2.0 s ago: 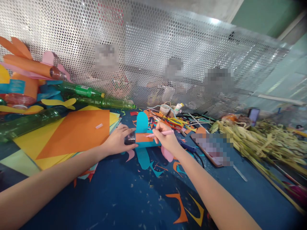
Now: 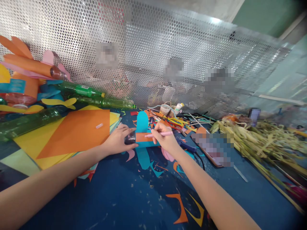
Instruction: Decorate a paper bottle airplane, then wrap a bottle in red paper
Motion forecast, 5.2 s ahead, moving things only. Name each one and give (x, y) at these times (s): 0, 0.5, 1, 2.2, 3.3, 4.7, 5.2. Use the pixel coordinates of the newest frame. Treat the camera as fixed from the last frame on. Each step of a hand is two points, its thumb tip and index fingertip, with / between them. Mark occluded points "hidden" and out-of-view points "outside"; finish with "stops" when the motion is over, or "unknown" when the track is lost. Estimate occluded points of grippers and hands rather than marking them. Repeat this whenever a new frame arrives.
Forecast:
pink pen: (158, 134) (158, 134) (157, 135) (158, 136) (159, 134) (159, 135) (165, 130)
right hand: (151, 130)/(156, 135) (150, 130)/(156, 136) (149, 131)/(154, 136) (150, 132)/(155, 137) (152, 131)/(157, 136) (152, 131)/(157, 136) (156, 124)/(158, 129)

